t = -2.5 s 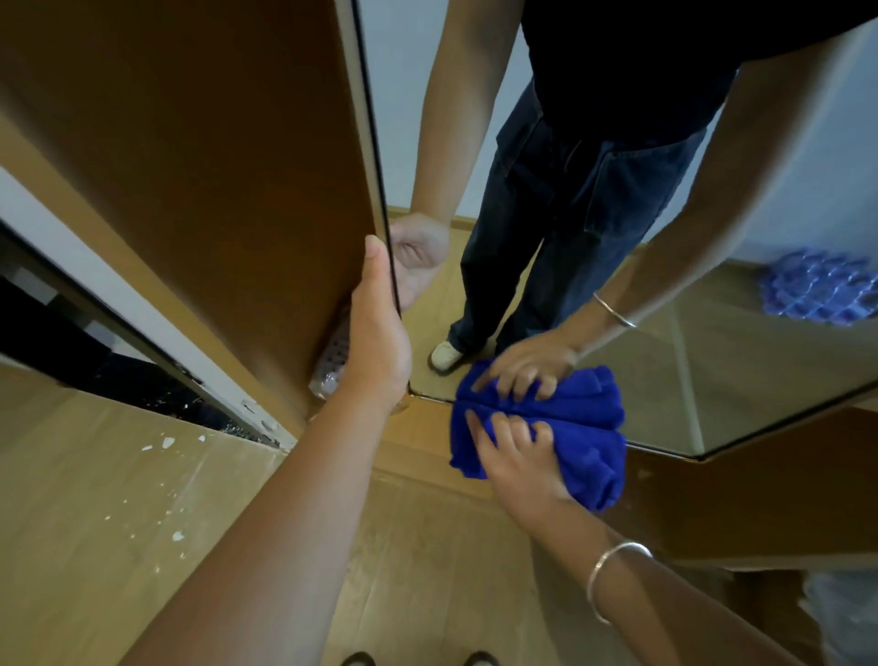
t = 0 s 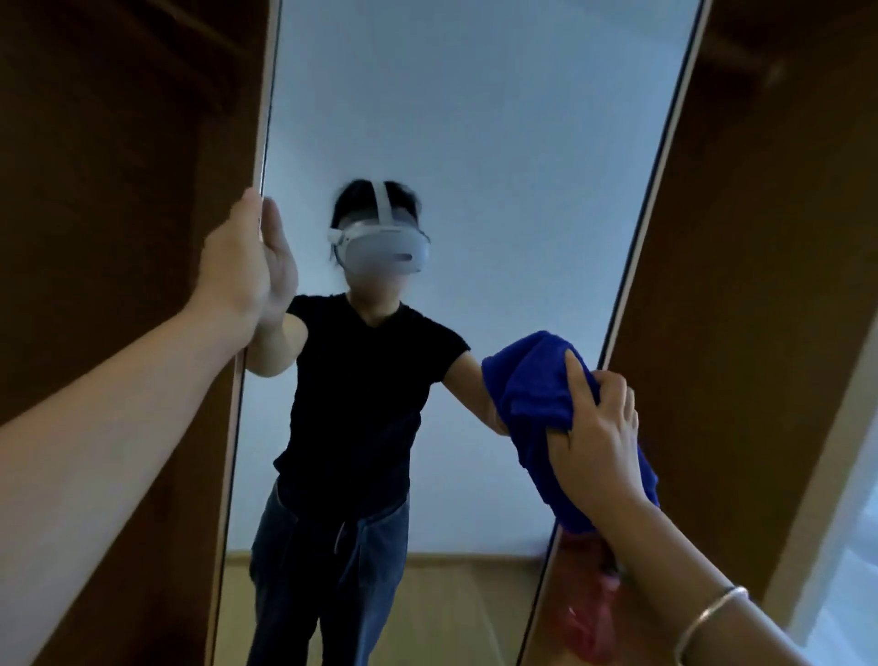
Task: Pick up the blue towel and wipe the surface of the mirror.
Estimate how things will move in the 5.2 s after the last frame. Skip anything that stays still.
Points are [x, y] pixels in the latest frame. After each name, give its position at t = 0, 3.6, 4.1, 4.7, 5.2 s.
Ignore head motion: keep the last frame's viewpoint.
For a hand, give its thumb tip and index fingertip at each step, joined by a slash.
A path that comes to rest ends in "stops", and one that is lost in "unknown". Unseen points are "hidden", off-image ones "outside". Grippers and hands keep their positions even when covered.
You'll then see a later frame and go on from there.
blue towel: [569, 426] [367, 343] [508, 157] [482, 229] [487, 409]
tall framed mirror: [439, 343] [439, 315] [430, 337] [431, 341] [441, 340]
left hand: [274, 197]/[271, 221] [209, 205]/[294, 255] [242, 294]/[246, 342] [240, 306]/[291, 308] [230, 316]/[264, 350]
right hand: [560, 422]/[573, 354] [279, 368]/[265, 288] [435, 176]/[435, 88] [409, 205]/[450, 138] [431, 442]/[398, 400]

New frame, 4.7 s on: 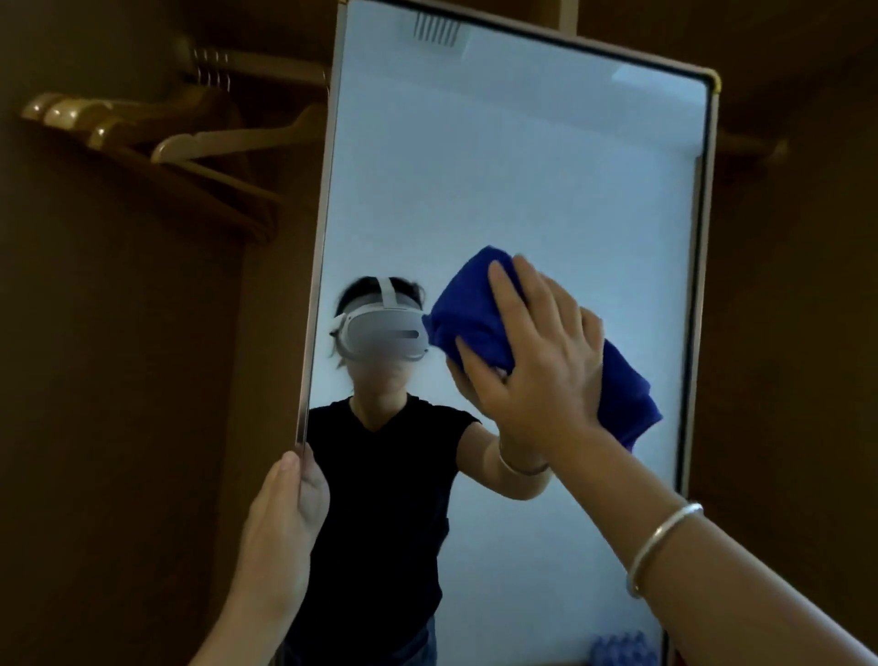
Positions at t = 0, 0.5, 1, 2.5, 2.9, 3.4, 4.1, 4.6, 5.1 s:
blue towel: [538, 350] [568, 544] [540, 395] [574, 537] outside outside outside outside outside
tall framed mirror: [494, 467] [503, 463] [496, 457] [485, 480] [500, 494] [491, 494] [461, 536] [468, 549] [448, 584]
left hand: [297, 451]/[346, 443] [286, 460]/[321, 493] [281, 490]/[328, 496] [273, 617]/[301, 610] [274, 611]/[316, 619] [273, 627]/[286, 626] outside outside outside
right hand: [461, 334]/[494, 268] [508, 588]/[466, 539] [481, 352]/[533, 299] [522, 506]/[571, 448] outside outside/[494, 629] outside outside outside

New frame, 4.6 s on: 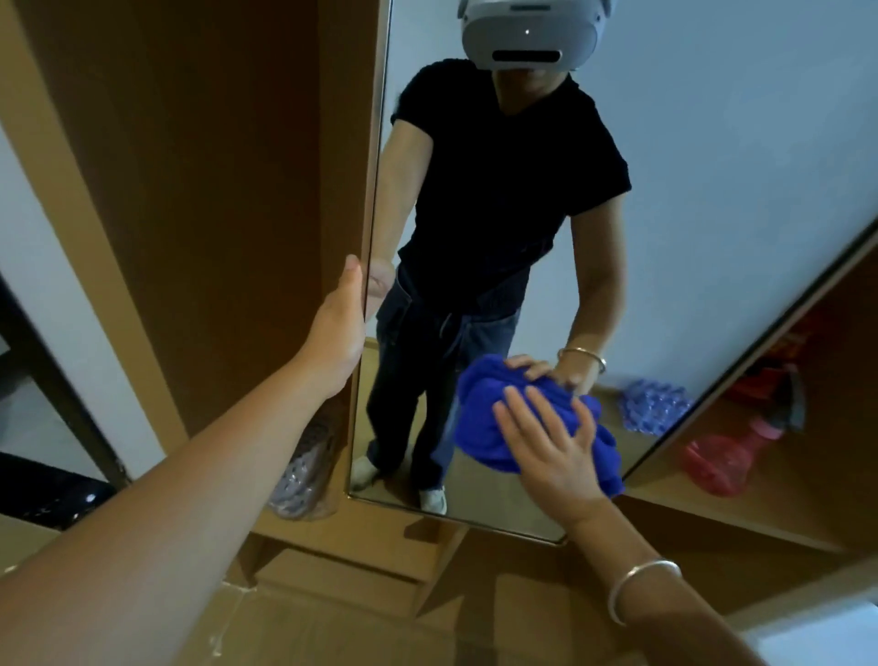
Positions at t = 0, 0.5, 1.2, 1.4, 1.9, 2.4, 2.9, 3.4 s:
blue towel: [535, 433] [599, 416] [401, 497] [403, 498] [516, 545] [546, 558] [559, 313] hidden
tall framed mirror: [576, 192] [536, 244] [484, 332] [484, 331] [497, 319] [517, 273] [650, 73] outside
left hand: [358, 260]/[371, 279] [357, 336]/[368, 359] [352, 346]/[351, 358] [351, 344]/[355, 356] [343, 351]/[349, 357] [339, 352]/[335, 357] outside/[387, 10] unknown
right hand: [524, 428]/[504, 392] [565, 392]/[653, 393] [363, 489]/[341, 476] [365, 490]/[344, 481] [486, 548]/[461, 523] [517, 580]/[488, 541] [575, 293]/[618, 176] unknown

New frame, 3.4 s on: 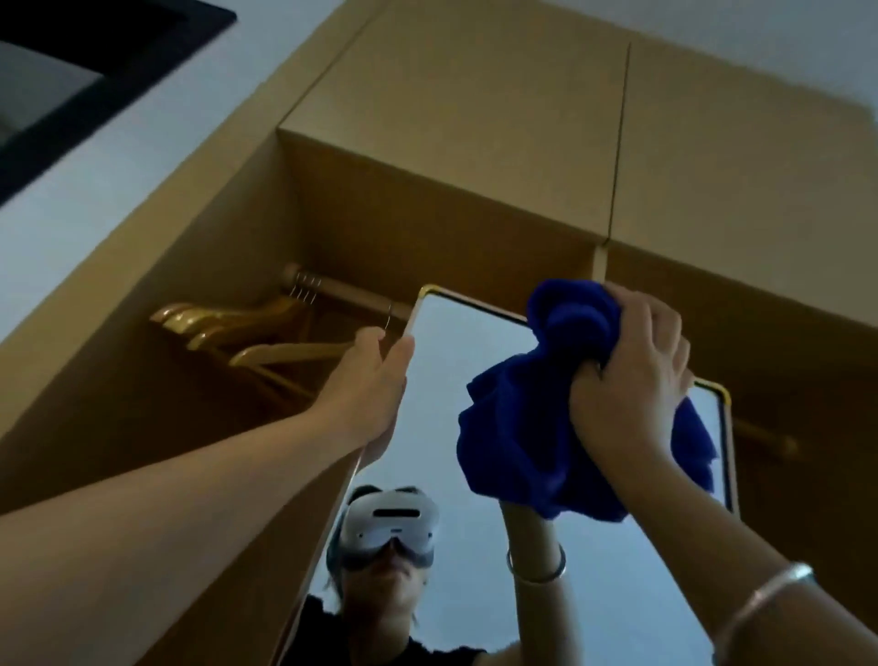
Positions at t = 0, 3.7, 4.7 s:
blue towel: [576, 405] [616, 376] [723, 425]
tall framed mirror: [528, 549] [518, 506] [503, 505]
left hand: [408, 333]/[395, 329] [424, 308]/[413, 328] [468, 309]/[413, 300]
right hand: [589, 360]/[598, 285] [531, 303]/[555, 310] [667, 339]/[683, 354]

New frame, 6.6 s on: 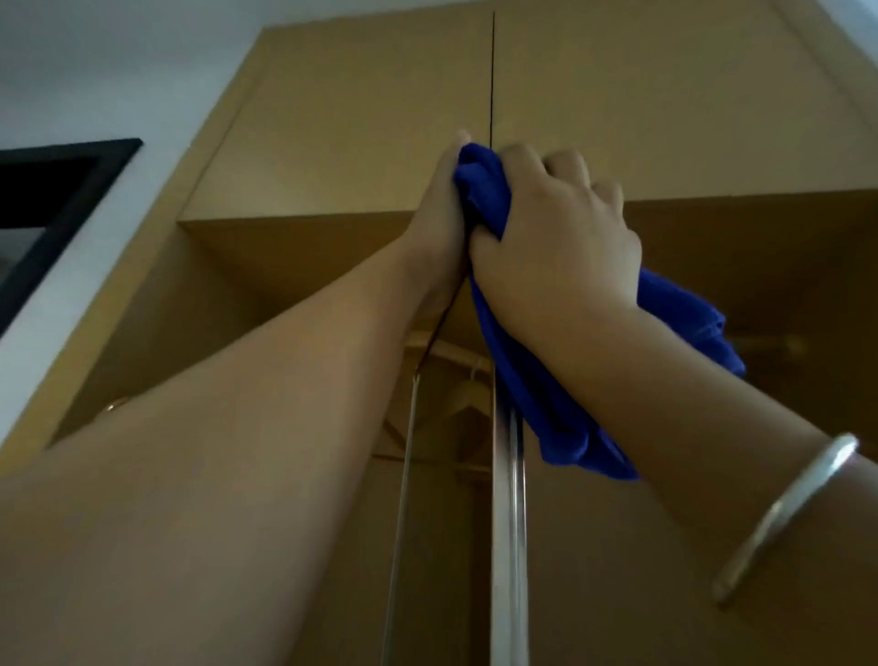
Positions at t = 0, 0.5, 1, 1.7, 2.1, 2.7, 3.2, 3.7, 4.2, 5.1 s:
blue towel: [583, 336] [466, 477] [450, 460] outside [381, 383] [392, 271] [412, 412] [402, 545] [413, 521] outside
tall framed mirror: hidden [380, 540] [369, 567] outside outside [365, 527] [386, 610] [421, 638] [413, 664] outside
right hand: [488, 208]/[493, 139] [323, 436]/[362, 314] [339, 357]/[364, 253] [317, 536]/[352, 337] [424, 6]/[440, 52] [423, 39]/[388, 116] [407, 133]/[373, 222] [402, 169]/[386, 213] [448, 114]/[395, 191] [411, 578]/[372, 620]

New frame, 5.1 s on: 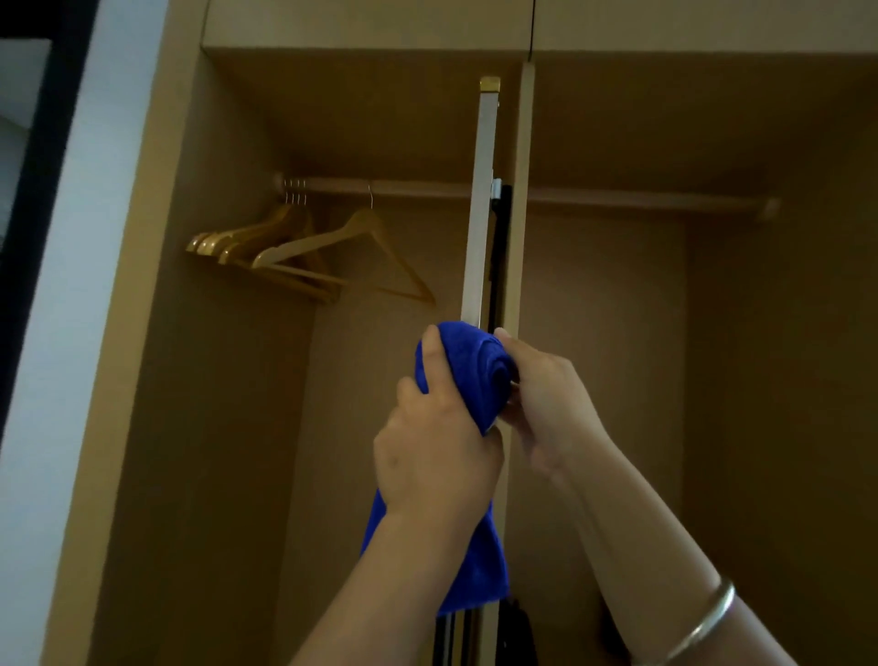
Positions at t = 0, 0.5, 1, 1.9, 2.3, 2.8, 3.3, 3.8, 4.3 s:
blue towel: [456, 460] [438, 637] outside outside outside outside outside outside outside
tall framed mirror: [464, 439] [462, 459] [454, 502] [454, 515] [455, 533] [450, 573] [439, 638] outside outside
left hand: [492, 402]/[422, 311] [478, 572]/[410, 484] outside/[404, 625] outside outside outside outside outside outside
right hand: [492, 335]/[471, 355] [489, 434]/[458, 475] [484, 517]/[441, 575] [520, 510]/[449, 583] [514, 516]/[450, 586] [511, 514]/[446, 592] [496, 643]/outside outside outside

